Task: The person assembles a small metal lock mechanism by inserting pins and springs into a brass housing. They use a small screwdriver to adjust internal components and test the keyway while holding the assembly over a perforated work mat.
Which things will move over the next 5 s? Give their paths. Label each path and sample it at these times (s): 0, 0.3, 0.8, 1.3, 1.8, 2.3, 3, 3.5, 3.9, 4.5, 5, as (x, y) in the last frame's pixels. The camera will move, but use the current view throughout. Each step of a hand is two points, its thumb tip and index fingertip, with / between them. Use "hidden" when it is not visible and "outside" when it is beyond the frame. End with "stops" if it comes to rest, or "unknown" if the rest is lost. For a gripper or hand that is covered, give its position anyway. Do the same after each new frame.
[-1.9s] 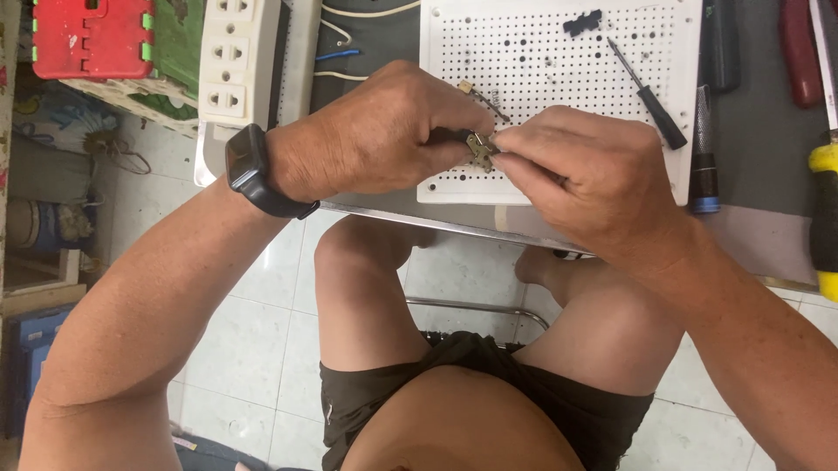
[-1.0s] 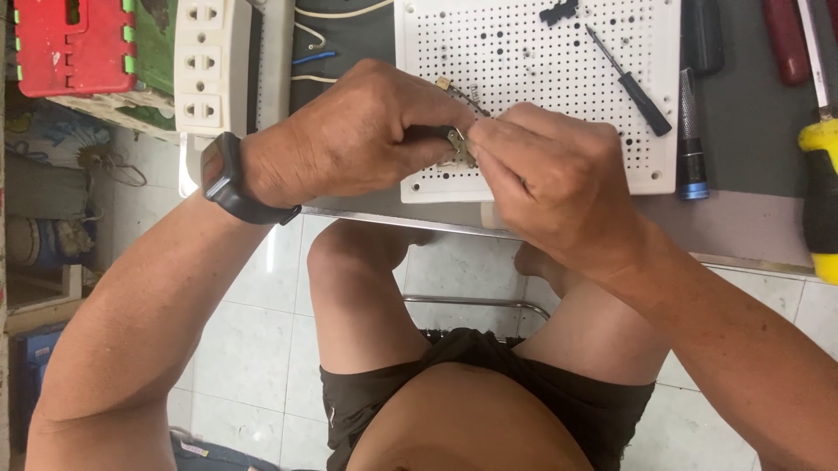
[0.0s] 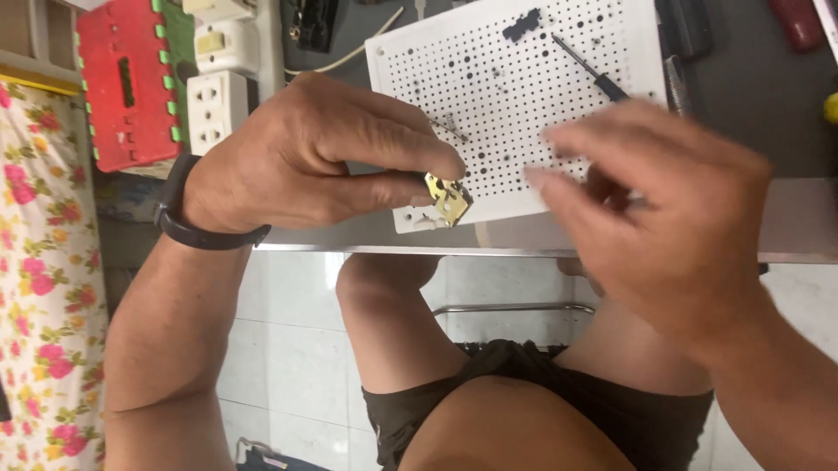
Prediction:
brass lock mechanism: (448, 199) (453, 195) (459, 154) (463, 145) (458, 155) (455, 159) (461, 161) (456, 168) (455, 171) (454, 179) (450, 190)
small black screwdriver: (604, 82) (604, 82) (604, 82) (604, 82) (604, 82) (604, 82) (604, 82) (604, 82) (597, 85) (586, 100) (566, 109)
left hand: (429, 196)/(458, 162) (434, 190)/(465, 158) (448, 160)/(471, 130) (463, 152)/(475, 149) (444, 151)/(456, 148) (446, 163)/(458, 134) (454, 164)/(466, 133) (449, 177)/(467, 163) (446, 172)/(459, 147) (446, 185)/(462, 153) (444, 191)/(467, 185)
right hand: (534, 156)/(549, 140) (487, 222)/(498, 172) (489, 176)/(489, 148) (474, 143)/(477, 135) (499, 123)/(488, 148) (549, 117)/(537, 147) (478, 181)/(496, 146) (555, 122)/(575, 98) (593, 109)/(611, 96) (609, 112)/(601, 102) (563, 133)/(574, 130)

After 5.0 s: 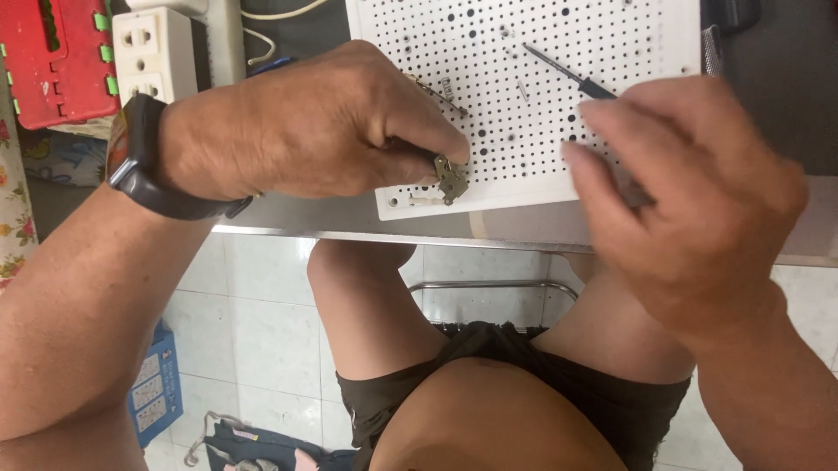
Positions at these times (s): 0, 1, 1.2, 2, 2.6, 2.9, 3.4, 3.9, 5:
brass lock mechanism: (449, 179) (431, 185) (430, 185) (439, 184) (444, 183) (445, 180) (447, 166) (446, 169) (455, 182)
left hand: (441, 180)/(469, 174) (418, 183)/(459, 172) (418, 182)/(470, 171) (434, 178)/(466, 172) (438, 172)/(467, 171) (432, 174)/(462, 168) (447, 164)/(434, 181) (420, 168)/(381, 193) (442, 187)/(459, 153)
right hand: (580, 115)/(596, 113) (497, 181)/(502, 178) (461, 177)/(465, 179) (468, 191)/(495, 184) (510, 159)/(531, 165) (503, 175)/(526, 174) (458, 196)/(495, 195) (448, 199)/(461, 205) (627, 125)/(648, 95)

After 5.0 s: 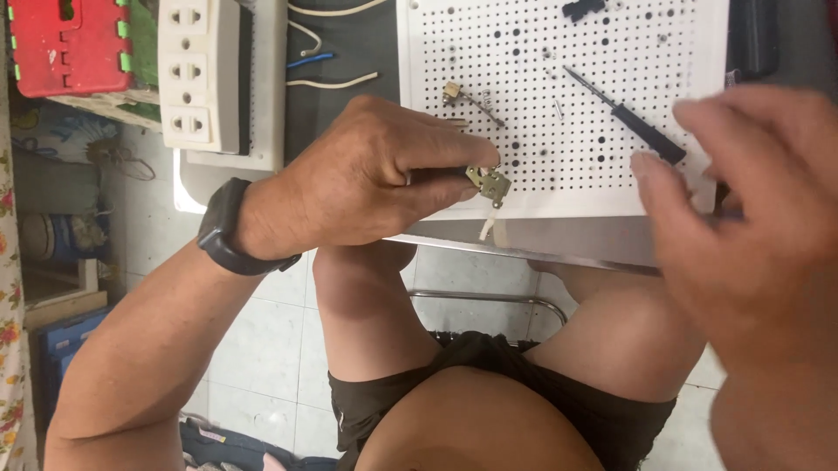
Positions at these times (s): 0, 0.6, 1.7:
brass lock mechanism: (490, 184) (484, 192) (473, 173)
left hand: (476, 188)/(497, 157) (469, 195)/(493, 165) (457, 176)/(485, 169)
right hand: (650, 147)/(673, 122) (596, 127)/(647, 159) (561, 109)/(562, 167)

